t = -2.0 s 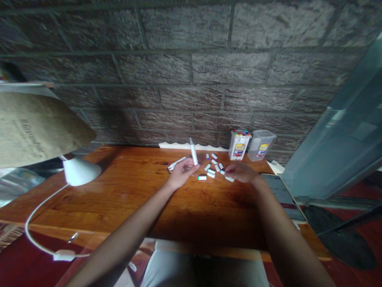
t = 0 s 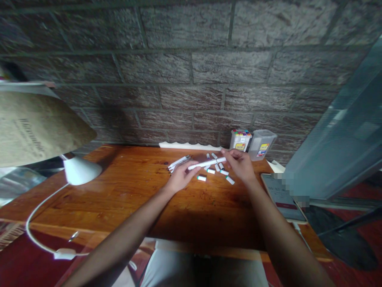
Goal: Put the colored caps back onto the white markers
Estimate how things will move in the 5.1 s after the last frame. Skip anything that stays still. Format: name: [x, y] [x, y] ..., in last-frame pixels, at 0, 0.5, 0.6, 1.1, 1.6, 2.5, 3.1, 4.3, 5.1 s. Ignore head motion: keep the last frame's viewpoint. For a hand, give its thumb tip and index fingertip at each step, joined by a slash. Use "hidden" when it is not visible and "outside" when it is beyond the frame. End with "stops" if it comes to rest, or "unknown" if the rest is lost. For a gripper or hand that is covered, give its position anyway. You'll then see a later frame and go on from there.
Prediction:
white marker with dark-tipped caps: [205, 164] [210, 174] [211, 176] [209, 180] [198, 177] [218, 167] [221, 175] [205, 159] [200, 157]
white cap with dark tip: [221, 160] [225, 171] [225, 174] [220, 179] [209, 178] [222, 155] [224, 164] [216, 159] [214, 158]
left hand: [199, 169]/[201, 165] [206, 178]/[206, 181] [208, 180]/[207, 182] [209, 185]/[206, 185] [193, 161]/[195, 164] [173, 151]/[187, 156] [182, 154]/[192, 160] [196, 162]/[195, 158] [189, 156]/[189, 156]

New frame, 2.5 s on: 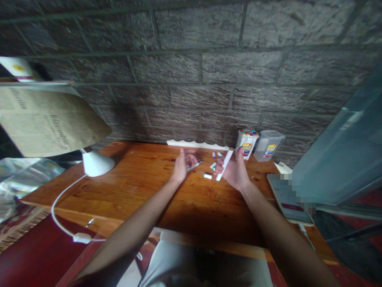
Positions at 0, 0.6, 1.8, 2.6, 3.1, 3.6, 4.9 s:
white marker with dark-tipped caps: [224, 165] [227, 173] [212, 158] [207, 155] [206, 155] [204, 159] [203, 162]
white cap with dark tip: [229, 154] [231, 163] [223, 157] [221, 157] [220, 158] [215, 166] [212, 169]
left hand: [182, 148]/[195, 154] [190, 152]/[199, 158] [203, 160]/[202, 156] [197, 154]/[196, 154] [196, 153]/[196, 155] stops
right hand: [241, 147]/[225, 165] [232, 151]/[229, 166] [224, 155]/[226, 154] [219, 159]/[219, 154] [219, 160]/[220, 155] [212, 165]/[212, 162] [208, 174]/[207, 167]

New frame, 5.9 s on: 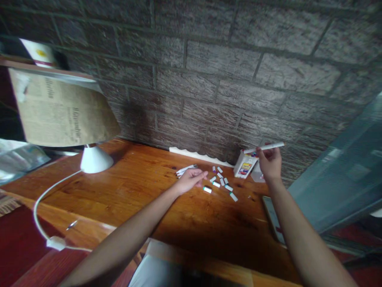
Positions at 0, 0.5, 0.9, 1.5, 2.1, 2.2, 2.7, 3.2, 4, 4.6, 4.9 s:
white marker with dark-tipped caps: [264, 147] [252, 147] [247, 151] hidden hidden hidden hidden hidden hidden hidden hidden
white cap with dark tip: [278, 144] [253, 142] [249, 149] hidden hidden hidden hidden hidden hidden hidden hidden
white marker with teal ends: hidden hidden hidden hidden [193, 180] [193, 180] [194, 179] [200, 182] [209, 186] [220, 179] [240, 178]
left hand: [208, 174]/[206, 181] [206, 171]/[204, 178] [205, 171]/[203, 178] [206, 173]/[203, 181] [192, 176]/[191, 178] [195, 176]/[192, 177] [194, 181]/[193, 179] [202, 184]/[201, 181] [209, 185]/[208, 181] [211, 185]/[210, 184] [209, 189]/[210, 186]
right hand: [258, 149]/[262, 147] [249, 148]/[250, 150] [247, 150]/[249, 154] unknown

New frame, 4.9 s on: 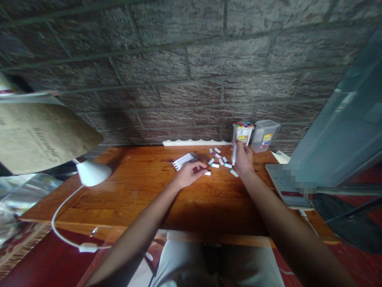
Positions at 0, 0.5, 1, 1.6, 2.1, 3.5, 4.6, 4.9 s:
white marker with teal ends: [234, 153] [206, 169] [193, 154] [173, 146] [164, 145] [187, 152] [198, 161] [200, 162]
white cap with teal tip: [227, 166] [226, 163] [225, 160] [214, 159] [206, 162] [197, 162] [198, 173] [199, 173]
white cap with teal tip: hidden hidden [216, 151] [216, 151] [216, 151] [216, 151] [216, 151] [224, 155]
left hand: [206, 172]/[207, 169] [207, 168]/[209, 166] [194, 156]/[195, 153] [173, 146]/[176, 143] [164, 146]/[167, 139] [194, 160]/[194, 152] [203, 171]/[203, 165] [203, 172]/[203, 169]
right hand: [234, 140]/[232, 146] [209, 159]/[207, 160] [224, 165]/[226, 165] [215, 154]/[214, 153] [209, 159]/[208, 159] [212, 157]/[212, 159] [216, 153]/[215, 156] [224, 155]/[226, 159]

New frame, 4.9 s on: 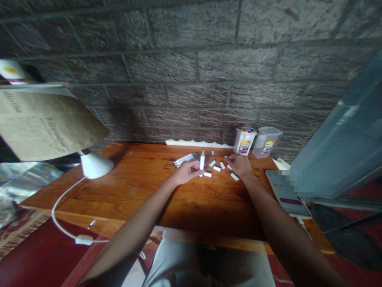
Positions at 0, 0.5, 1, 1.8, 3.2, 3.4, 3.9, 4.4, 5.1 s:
white marker with teal ends: [202, 163] [205, 164] [208, 166] [210, 170] [205, 171] [200, 168] [221, 159] [230, 155] [224, 160]
white cap with teal tip: [201, 174] [202, 175] [203, 176] [199, 171] [197, 170] [193, 164] [221, 145] [235, 148] [222, 143]
white cap with teal tip: [227, 158] [225, 149] [217, 151] [223, 168] [215, 174] [208, 172] [221, 173] [226, 167] [227, 178]
white cap with black tip: hidden hidden [258, 180] [267, 188] stops
left hand: [205, 173]/[205, 170] [206, 175]/[207, 174] [208, 176]/[210, 174] [208, 173]/[208, 174] [199, 159]/[202, 156] [194, 153]/[199, 151] [190, 150]/[199, 153] [196, 155]/[203, 157] [199, 159]/[204, 158]
right hand: [226, 158]/[227, 162] [226, 149]/[224, 144] [219, 154]/[219, 147] [219, 154]/[221, 166] [209, 163]/[210, 170] [204, 171]/[205, 175] [228, 149]/[217, 160] [246, 143]/[229, 159] [223, 150]/[218, 148]

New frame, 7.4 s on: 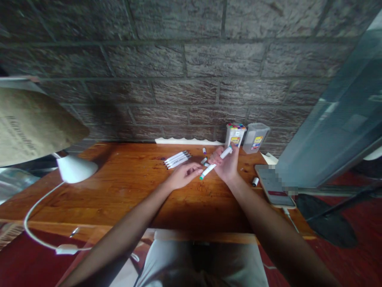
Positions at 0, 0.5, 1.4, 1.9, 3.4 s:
white marker with teal ends: [215, 163] [209, 156] [205, 155] [193, 163] [240, 124]
white cap with teal tip: [204, 174] [199, 161] [195, 158] [184, 152] hidden
white cap with teal tip: [227, 151] [218, 151] [216, 152] [202, 175] hidden
left hand: [203, 172]/[204, 172] [198, 163]/[198, 166] [193, 157]/[195, 158] [190, 155]/[192, 155] [186, 153]/[192, 153]
right hand: [233, 141]/[223, 157] [219, 144]/[216, 150] [218, 148]/[215, 150] [195, 169]/[199, 176] [239, 120]/[240, 116]

